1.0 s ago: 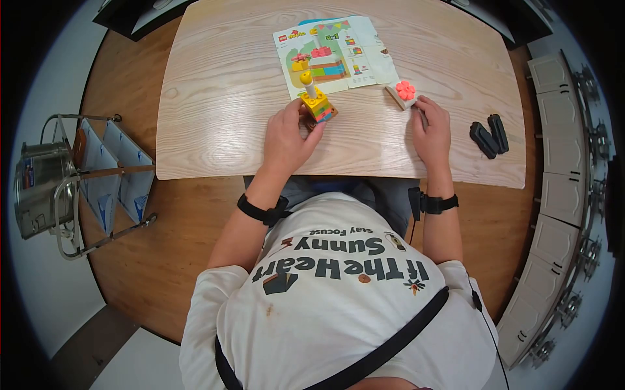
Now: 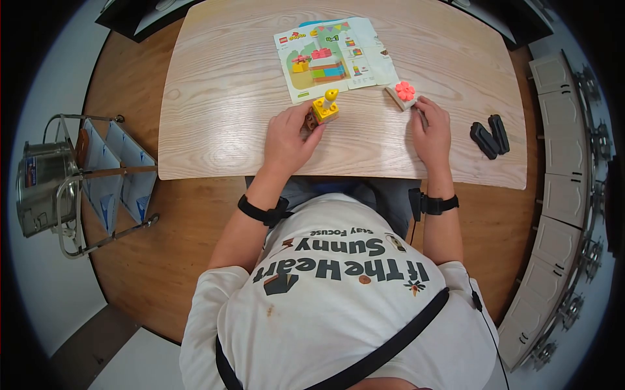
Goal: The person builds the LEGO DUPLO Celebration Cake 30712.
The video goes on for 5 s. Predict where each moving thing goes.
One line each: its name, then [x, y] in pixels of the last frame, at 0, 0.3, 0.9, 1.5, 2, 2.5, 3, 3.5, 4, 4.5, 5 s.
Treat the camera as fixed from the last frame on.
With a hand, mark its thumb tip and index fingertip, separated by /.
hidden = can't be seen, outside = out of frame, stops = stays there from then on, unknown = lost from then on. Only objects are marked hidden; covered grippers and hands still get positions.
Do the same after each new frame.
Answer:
white toy candle with yellow flame: [330, 97] [329, 120] [331, 106] [320, 91] [322, 96] [321, 95] [355, 167] [341, 143] [404, 112] [431, 113] [422, 109]
yellow square brick: [325, 109] [326, 118] [327, 111] [322, 106] [323, 107] [323, 107] [347, 151] [348, 139] [348, 126] stops
brown rectangular plate: [314, 119] [320, 117] [316, 117] [322, 119] [321, 119] [321, 119] [344, 119] hidden hidden hidden hidden
left hand: [320, 127]/[313, 103] [317, 127]/[315, 104] [319, 127]/[311, 103] [321, 126]/[307, 101] [321, 126]/[308, 102] [324, 124]/[303, 94] [352, 157]/[360, 136] [355, 135]/[354, 113] [360, 136]/[350, 117] [358, 138]/[348, 120] [358, 140]/[346, 122]
right hand: [415, 112]/[416, 104] [415, 112]/[416, 103] [415, 113]/[416, 104] [415, 112]/[416, 104] [415, 113]/[416, 104] [420, 107]/[419, 95] [354, 144]/[344, 128] [350, 143]/[338, 130] [399, 124]/[402, 110] [421, 119]/[432, 111] [408, 119]/[417, 106]

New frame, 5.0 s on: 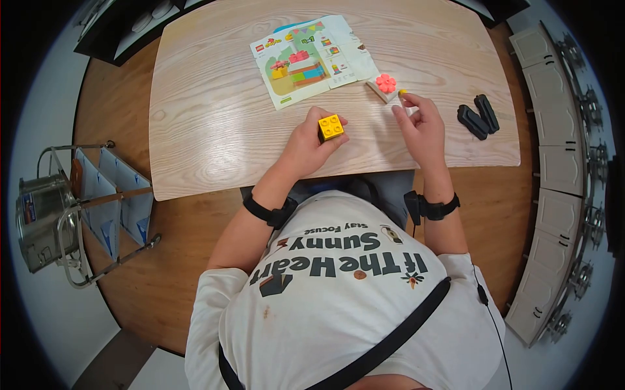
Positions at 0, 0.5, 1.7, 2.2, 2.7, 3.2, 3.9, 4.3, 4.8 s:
yellow square brick: [331, 127] [334, 127] [416, 101] stops
lime green square brick: hidden hidden [332, 130] [431, 97] [427, 109] stops
coral pink square brick: hidden hidden hidden [337, 132] [337, 131] [341, 130] [418, 82] stops
left hand: [344, 138]/[330, 122] [339, 140]/[337, 122] [339, 143]/[328, 110] [343, 144]/[336, 114] [338, 143]/[335, 108] [338, 143]/[336, 110] [335, 141]/[338, 114] [335, 142]/[339, 114] [337, 139]/[335, 109]
right hand: [392, 111]/[400, 97] [333, 140]/[332, 116] [329, 145]/[328, 119] [419, 102]/[432, 88] [405, 112]/[417, 94] [341, 141]/[342, 116] [417, 85]/[424, 77] [417, 89]/[423, 78] [342, 140]/[341, 119]

